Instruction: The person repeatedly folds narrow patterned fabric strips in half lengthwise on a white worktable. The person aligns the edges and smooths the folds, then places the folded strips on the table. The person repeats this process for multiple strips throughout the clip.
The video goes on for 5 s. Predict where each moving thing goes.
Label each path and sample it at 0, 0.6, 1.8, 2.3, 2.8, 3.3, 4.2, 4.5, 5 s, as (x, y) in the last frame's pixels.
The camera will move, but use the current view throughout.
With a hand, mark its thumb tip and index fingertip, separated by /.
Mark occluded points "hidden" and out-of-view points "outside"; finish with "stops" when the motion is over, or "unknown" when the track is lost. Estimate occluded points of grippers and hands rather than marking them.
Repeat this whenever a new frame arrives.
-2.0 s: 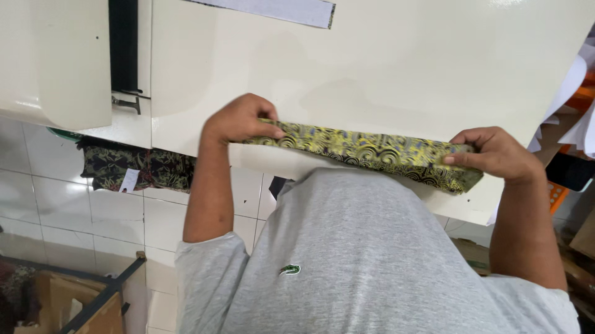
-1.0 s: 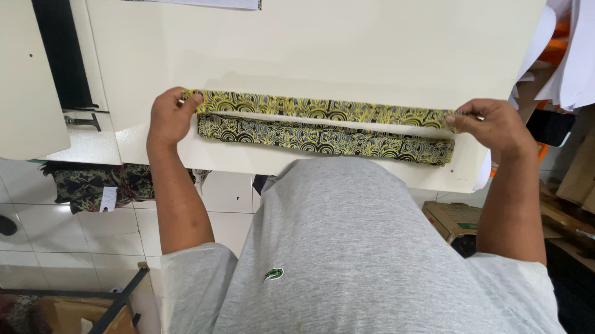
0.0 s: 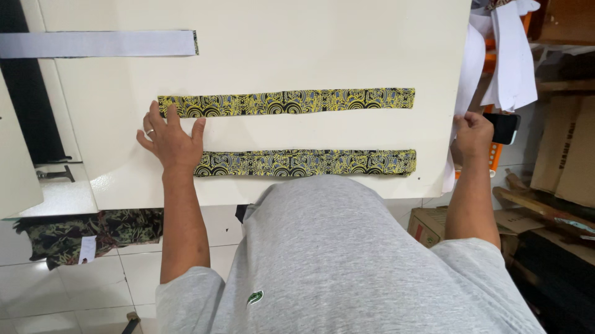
yellow and black patterned fabric strip: (286, 102) (286, 102) (286, 102) (286, 102) (286, 102) (286, 102) (116, 94) (68, 76) (54, 72)
white interfacing strip: (459, 125) (353, 177) (294, 98) (295, 99) (294, 96) (286, 97) (145, 76) (114, 62) (100, 61)
left hand: (203, 120)/(172, 107) (328, 184)/(309, 171) (173, 105)/(165, 106) (172, 106)/(163, 107) (173, 104)/(169, 103) (178, 107)/(175, 94) (82, 69)/(32, 82) (40, 51)/outside (64, 55)/(7, 68)
right hand: (458, 114)/(460, 113) (384, 193)/(377, 170) (402, 90)/(415, 84) (405, 95)/(418, 87) (412, 94)/(421, 88) (409, 101)/(407, 96) (283, 94)/(282, 74) (259, 87)/(256, 66) (267, 106)/(268, 94)

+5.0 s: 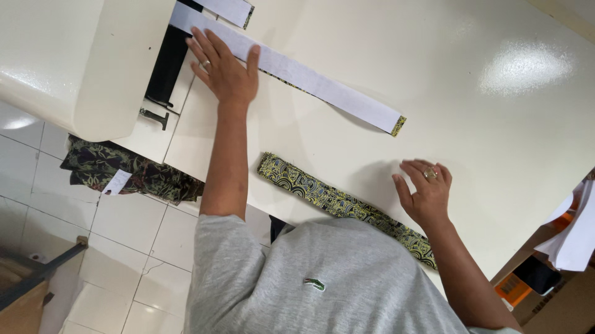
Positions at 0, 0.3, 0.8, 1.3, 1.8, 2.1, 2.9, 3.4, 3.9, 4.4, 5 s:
yellow and black patterned fabric strip: (281, 80) (404, 161) stops
white interfacing strip: (284, 68) (310, 106) stops
yellow and black patterned fabric strip: hidden hidden (353, 218) (366, 227) (377, 197) (398, 180) (401, 178) (399, 173) stops
white interfacing strip: hidden hidden hidden hidden hidden hidden hidden (517, 242) (537, 252) (420, 272) (374, 182)
left hand: (257, 47)/(205, 32) (355, 165)/(335, 132) (384, 249)/(391, 220) (343, 223)/(339, 207) (288, 149)/(281, 146) (313, 146)/(302, 120) (323, 159)/(300, 125) (329, 165)/(306, 131) (323, 169)/(303, 137) (400, 277)/(386, 255) (271, 139)/(267, 132)
right hand: (395, 177)/(401, 168) (386, 236)/(395, 223) (394, 237)/(393, 233) (399, 236)/(399, 236) (464, 232)/(469, 233) (479, 226)/(493, 227) (489, 236)/(511, 227) (509, 234)/(517, 236) (558, 253)/(559, 252) (444, 292)/(441, 266) (478, 227)/(481, 222)

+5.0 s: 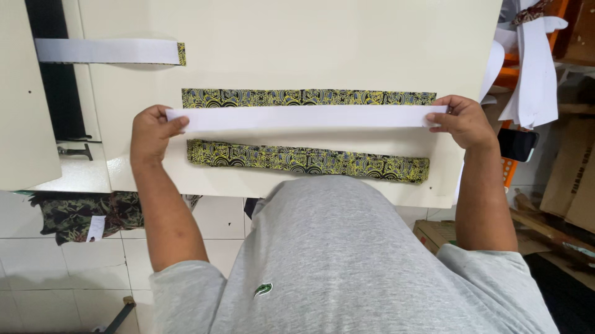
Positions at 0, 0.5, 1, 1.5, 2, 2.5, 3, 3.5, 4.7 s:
yellow and black patterned fabric strip: (309, 96) (309, 96) (309, 96) (309, 96) (309, 96) (271, 111) (189, 98) (150, 87) (131, 77)
white interfacing strip: (307, 117) (318, 102) (317, 103) (317, 100) (307, 98) (267, 100) (185, 86) (143, 75) (127, 80)
left hand: (187, 121)/(181, 116) (203, 101)/(193, 101) (198, 102)/(189, 102) (197, 102)/(186, 101) (191, 99)/(189, 99) (212, 100)/(164, 97) (131, 77)/(84, 83) (77, 64)/(36, 74) (313, 162)/(303, 136)
right hand: (431, 115)/(433, 109) (428, 99)/(433, 101) (424, 101)/(433, 102) (431, 103)/(442, 98) (429, 103)/(441, 99) (386, 119)/(389, 106) (316, 113)/(318, 93) (278, 105)/(277, 84) (323, 165)/(323, 161)

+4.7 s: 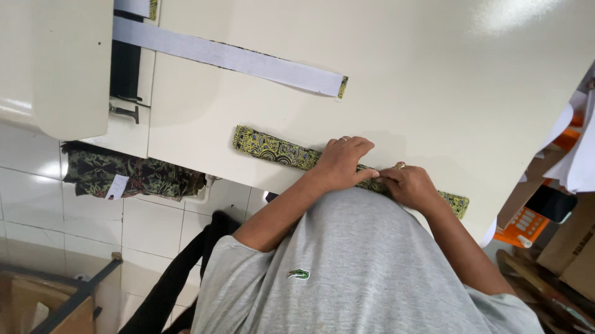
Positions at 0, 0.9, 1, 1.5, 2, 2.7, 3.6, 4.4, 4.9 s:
yellow and black patterned fabric strip: (358, 175) (373, 170) (377, 154) (399, 78) (414, 74) stops
white interfacing strip: hidden hidden hidden hidden (542, 159) (558, 165) (386, 132) (398, 77) (393, 74)
left hand: (376, 174)/(370, 146) (256, 135)/(253, 133) (248, 104)/(248, 101) (311, 68)/(284, 32) (300, 70)/(270, 40) (309, 92)/(285, 58) (265, 112)/(257, 106) (274, 42)/(263, 43) (268, 43)/(262, 40)
right hand: (380, 179)/(379, 174) (454, 195)/(452, 191) (476, 177)/(472, 177) (457, 121)/(491, 97) (562, 139)/(558, 141) outside (496, 166)/(498, 163) (500, 106)/(502, 111) (496, 105)/(511, 106)

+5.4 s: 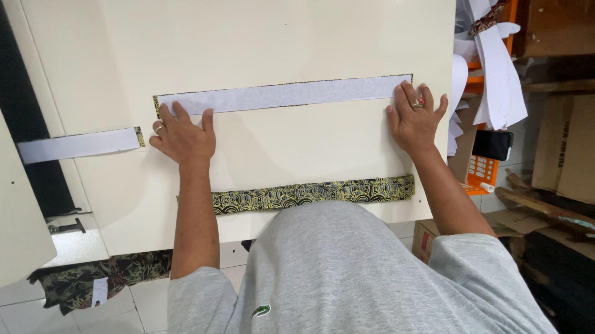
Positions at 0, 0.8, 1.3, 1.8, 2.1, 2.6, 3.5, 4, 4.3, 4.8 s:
yellow and black patterned fabric strip: (286, 106) (170, 97) (122, 84) (111, 60) (111, 61) (141, 83) stops
white interfacing strip: (285, 95) (160, 87) (95, 73) (87, 70) (80, 71) (98, 87) stops
yellow and black patterned fabric strip: hidden hidden hidden hidden hidden hidden (310, 206) (307, 211) (307, 208) (302, 196)
left hand: (208, 113)/(173, 106) (89, 85)/(49, 96) (23, 73)/outside (39, 66)/outside (31, 64)/outside (235, 152)/(210, 138) (297, 226)/(288, 210) (258, 235)/(249, 211) (234, 231)/(229, 231) (207, 222)/(201, 221)
right hand: (390, 108)/(399, 90) (294, 101)/(299, 73) (241, 90)/(245, 63) (234, 92)/(237, 66) (231, 94)/(233, 69) (309, 191)/(313, 182) (340, 201)/(342, 200) (360, 201)/(358, 196) (381, 197)/(378, 188) (381, 180)/(385, 179)

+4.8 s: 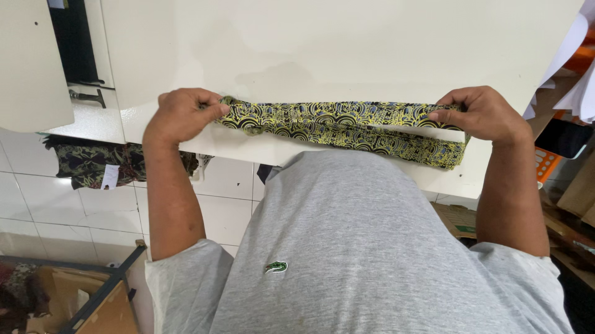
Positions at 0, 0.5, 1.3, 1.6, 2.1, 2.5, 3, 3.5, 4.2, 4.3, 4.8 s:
yellow and black patterned fabric strip: (333, 114) (331, 51) (372, 39) (372, 39) (372, 39) (372, 39) (372, 39) (369, 37) stops
yellow and black patterned fabric strip: hidden (325, 131) (315, 121) (288, 108) (273, 114) (267, 117) (329, 124) (332, 120) stops
white interfacing strip: hidden hidden hidden hidden hidden hidden hidden hidden (539, 90) (539, 89) outside
left hand: (225, 109)/(218, 108) (221, 29)/(208, 29) (201, 62)/(190, 62) (173, 66)/(158, 50) (147, 102)/(142, 96) (143, 112)/(138, 103) (211, 97)/(194, 87) (286, 58)/(247, 24) (279, 62)/(242, 32) (278, 67)/(245, 38) (286, 70)/(257, 37)
right hand: (432, 115)/(435, 117) (444, 64)/(452, 63) (396, 149)/(419, 146) (401, 145)/(422, 142) (407, 149)/(434, 138) (411, 152)/(419, 152) (458, 143)/(479, 135) (448, 77)/(485, 48) (545, 66)/(554, 72) (543, 66)/(554, 66) outside

